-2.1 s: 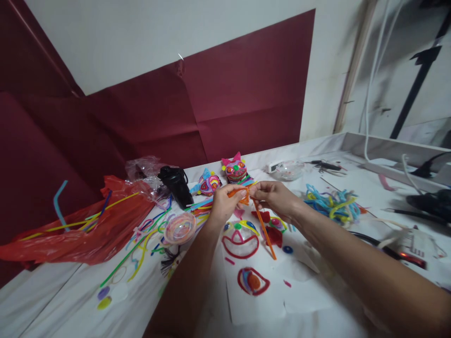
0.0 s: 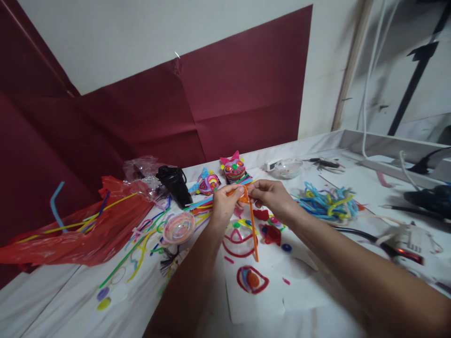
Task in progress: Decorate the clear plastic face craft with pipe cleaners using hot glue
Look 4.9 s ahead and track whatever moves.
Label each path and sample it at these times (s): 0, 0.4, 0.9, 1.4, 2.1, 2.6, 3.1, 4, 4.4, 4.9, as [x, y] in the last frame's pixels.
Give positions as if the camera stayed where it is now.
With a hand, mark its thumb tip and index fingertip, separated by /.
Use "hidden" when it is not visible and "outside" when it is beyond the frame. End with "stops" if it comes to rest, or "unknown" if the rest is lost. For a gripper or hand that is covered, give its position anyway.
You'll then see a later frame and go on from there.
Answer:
orange pipe cleaner: [248, 195] [248, 194] [246, 196] [245, 195] [242, 193] [242, 193] [240, 195] [243, 203] stops
left hand: [245, 188]/[245, 186] [244, 190]/[246, 188] [243, 187]/[244, 187] [242, 188]/[244, 187] [239, 185]/[240, 184] [237, 184]/[239, 184] [236, 183]/[238, 184] [246, 193]/[248, 192] [242, 190]/[244, 190] [247, 188]/[245, 189]
right hand: [247, 192]/[249, 194] [251, 192]/[250, 197] [250, 189]/[249, 195] [250, 188]/[249, 194] [246, 190]/[241, 188] [247, 193]/[238, 194] [244, 196]/[236, 195] [248, 196]/[251, 205] stops

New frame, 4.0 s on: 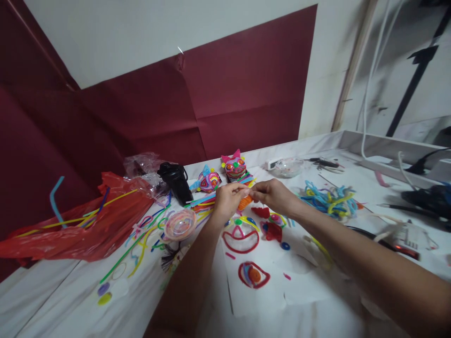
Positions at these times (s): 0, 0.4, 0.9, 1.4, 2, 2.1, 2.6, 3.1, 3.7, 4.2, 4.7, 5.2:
orange pipe cleaner: [245, 200] [245, 197] [247, 197] [249, 194] [248, 194] [248, 194] [248, 195] [252, 194] [257, 191] [255, 193] [256, 199] [261, 193]
left hand: [248, 190]/[250, 189] [244, 187]/[246, 187] [250, 185]/[247, 186] [253, 186]/[247, 186] [252, 186]/[247, 186] [252, 186]/[247, 186] [248, 188]/[249, 186] [251, 191]/[255, 191] [255, 196]/[256, 191] [257, 199]/[258, 194] unknown
right hand: [250, 193]/[253, 202] [251, 193]/[252, 198] [251, 189]/[254, 199] [252, 196]/[254, 196] [252, 191]/[258, 197] [252, 191]/[257, 198] [257, 192]/[257, 202] [258, 195]/[253, 195] [258, 197]/[258, 199] [257, 199]/[259, 199] [261, 208]/[257, 203] [260, 200]/[264, 193]

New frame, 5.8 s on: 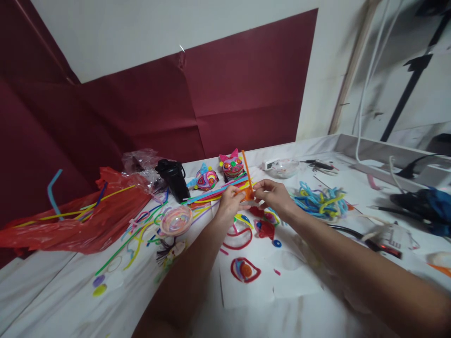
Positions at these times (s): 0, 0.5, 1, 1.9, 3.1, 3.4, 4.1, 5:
orange pipe cleaner: [249, 191] [249, 190] [257, 190] [257, 197] [260, 198] stops
left hand: [247, 192]/[241, 192] [242, 188]/[239, 190] [249, 189]/[249, 188] [260, 197]/[255, 204] [261, 202]/[256, 208] [260, 203]/[256, 207] [261, 206]/[258, 212] [260, 208]/[258, 214]
right hand: [253, 192]/[255, 189] [249, 193]/[254, 197] [257, 186]/[262, 189] [256, 198]/[259, 195] [258, 196]/[264, 198] [262, 195]/[268, 194] [260, 197]/[265, 197] [262, 206]/[260, 205]

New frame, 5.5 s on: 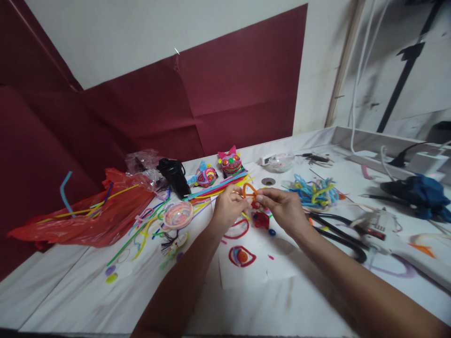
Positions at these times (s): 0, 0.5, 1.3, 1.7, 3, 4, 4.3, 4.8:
left hand: [253, 200]/[247, 195] [250, 201]/[247, 200] [245, 200]/[244, 200] [242, 198]/[244, 199] [246, 192]/[246, 196] [245, 187]/[241, 191] [244, 187]/[241, 190] [245, 187]/[240, 188]
right hand: [254, 196]/[255, 197] [254, 197]/[253, 198] [252, 196]/[252, 197] [251, 196]/[256, 196] [249, 195]/[253, 193] [246, 193]/[249, 190] stops

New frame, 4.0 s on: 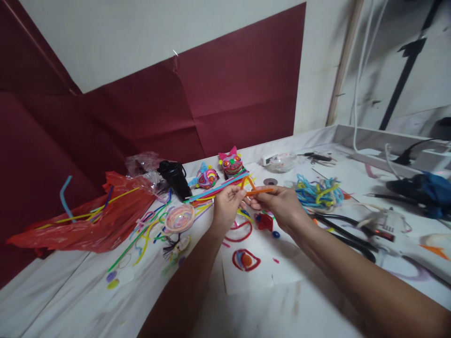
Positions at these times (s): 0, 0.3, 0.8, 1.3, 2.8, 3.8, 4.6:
left hand: [248, 189]/[244, 193] [246, 189]/[243, 192] [247, 189]/[242, 189] [247, 190]/[248, 201] [255, 194]/[253, 200] stops
right hand: [249, 194]/[252, 191] [247, 195]/[252, 193] [247, 193]/[251, 194] [248, 192]/[251, 194] [252, 193]/[255, 192] [257, 194]/[252, 192] [256, 194]/[259, 181]

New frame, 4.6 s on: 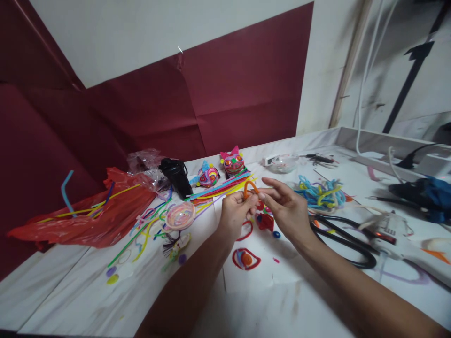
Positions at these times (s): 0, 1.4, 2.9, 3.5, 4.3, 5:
right hand: [259, 193]/[261, 180] [259, 196]/[262, 189] [254, 195]/[257, 194] [251, 199]/[259, 194] [255, 195]/[259, 193] [255, 196]/[254, 196]

